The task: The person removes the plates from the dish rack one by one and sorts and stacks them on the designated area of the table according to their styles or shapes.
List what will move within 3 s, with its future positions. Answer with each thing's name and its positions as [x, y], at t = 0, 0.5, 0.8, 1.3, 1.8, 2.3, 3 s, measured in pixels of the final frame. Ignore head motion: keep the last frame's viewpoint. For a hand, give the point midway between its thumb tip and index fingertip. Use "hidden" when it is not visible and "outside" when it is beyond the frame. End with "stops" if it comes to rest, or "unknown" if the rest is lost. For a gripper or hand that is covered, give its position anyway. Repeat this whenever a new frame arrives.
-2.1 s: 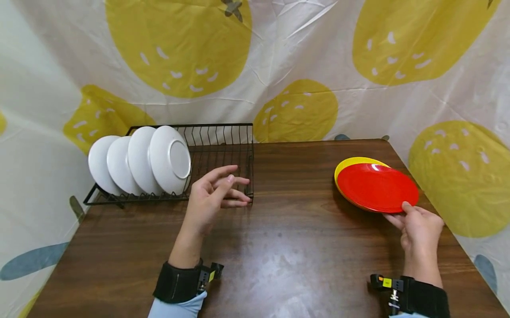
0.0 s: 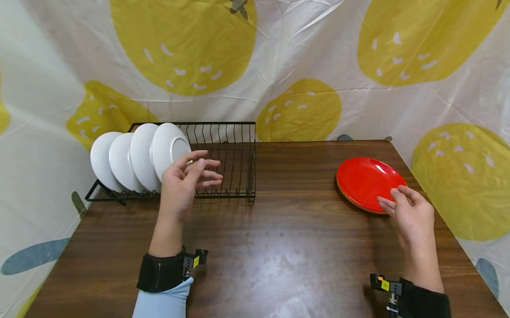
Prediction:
white plate with red characters: [171, 155] [171, 155] [171, 155] [173, 157] [163, 135] [158, 101] [211, 109]
left hand: [206, 156] [154, 154] [154, 153] [164, 159] [157, 146] [155, 132] [192, 144]
right hand: [381, 184] [342, 178] [321, 183] [316, 186] stops

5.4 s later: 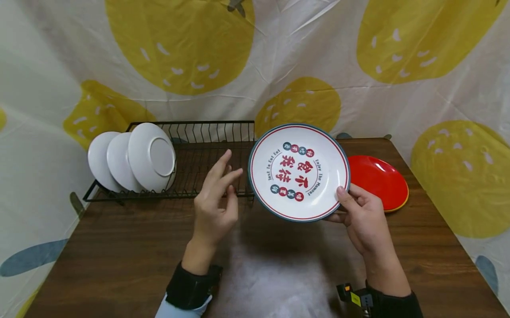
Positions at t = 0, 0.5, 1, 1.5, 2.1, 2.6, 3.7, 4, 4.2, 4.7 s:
white plate with red characters: [299, 172] [309, 174] [307, 186] [307, 194] [306, 193] [301, 190] stops
left hand: [233, 176] [210, 171] [205, 168] [203, 168] [201, 167] [199, 168] [191, 166] [191, 167] [194, 168] [169, 154]
right hand: [325, 181] [328, 183] [323, 193] [321, 201] [319, 201] [318, 201] [321, 188] [324, 178] [336, 174] [336, 174]

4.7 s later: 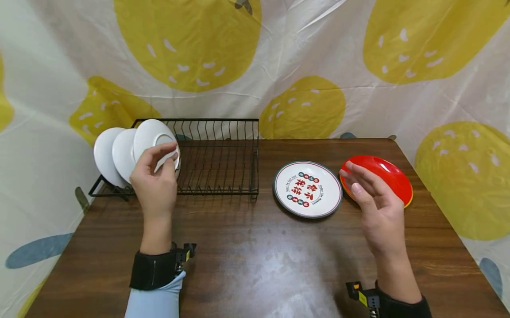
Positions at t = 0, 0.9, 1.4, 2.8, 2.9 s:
white plate with red characters: [157, 150] [157, 154] [156, 151] [179, 97] [190, 105]
left hand: [175, 151] [146, 151] [148, 151] [165, 144] [177, 147]
right hand: [342, 173] [336, 174] [336, 176] [333, 177] [332, 177]

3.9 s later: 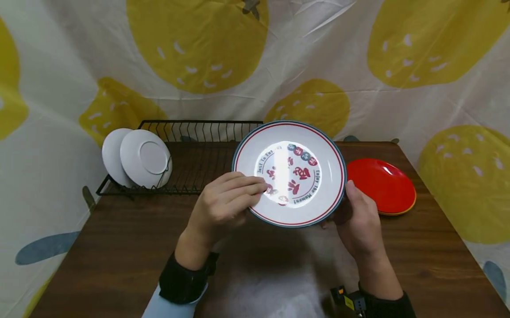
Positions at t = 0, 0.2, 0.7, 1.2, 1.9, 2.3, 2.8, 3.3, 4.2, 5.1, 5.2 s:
white plate with red characters: [289, 174] [289, 176] [293, 176] [294, 171] [289, 171] [289, 171] [289, 171] [291, 173] [291, 173] [317, 179] [316, 183]
left hand: [258, 192] [258, 194] [253, 192] [239, 171] [247, 178] [247, 177] [247, 177] [250, 179] [250, 178] [231, 168] [230, 169]
right hand: [327, 182] [323, 183] [325, 182] [324, 182] [313, 187] [310, 188] [310, 188] [312, 190] [313, 189] [329, 192] [327, 195]

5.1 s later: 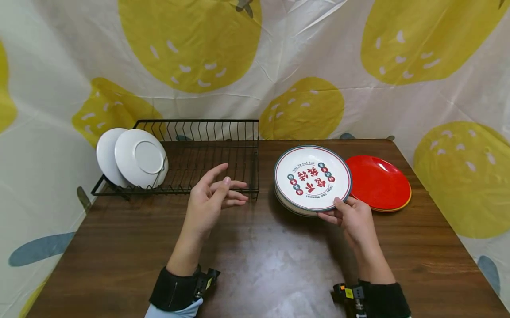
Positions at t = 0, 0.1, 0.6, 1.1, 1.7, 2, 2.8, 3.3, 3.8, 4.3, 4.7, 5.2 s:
white plate with red characters: [313, 178] [311, 182] [309, 191] stops
white plate with teal lettered rim: [141, 158] [141, 158] [141, 158] [141, 158] [141, 158] [141, 158] [142, 158] [143, 157] [141, 155] [130, 130] [133, 112] [178, 99]
left hand: [227, 169] [227, 169] [226, 168] [215, 166] [167, 158] [138, 157] [120, 159] [131, 162] [130, 155] [123, 139] [127, 129] [157, 129]

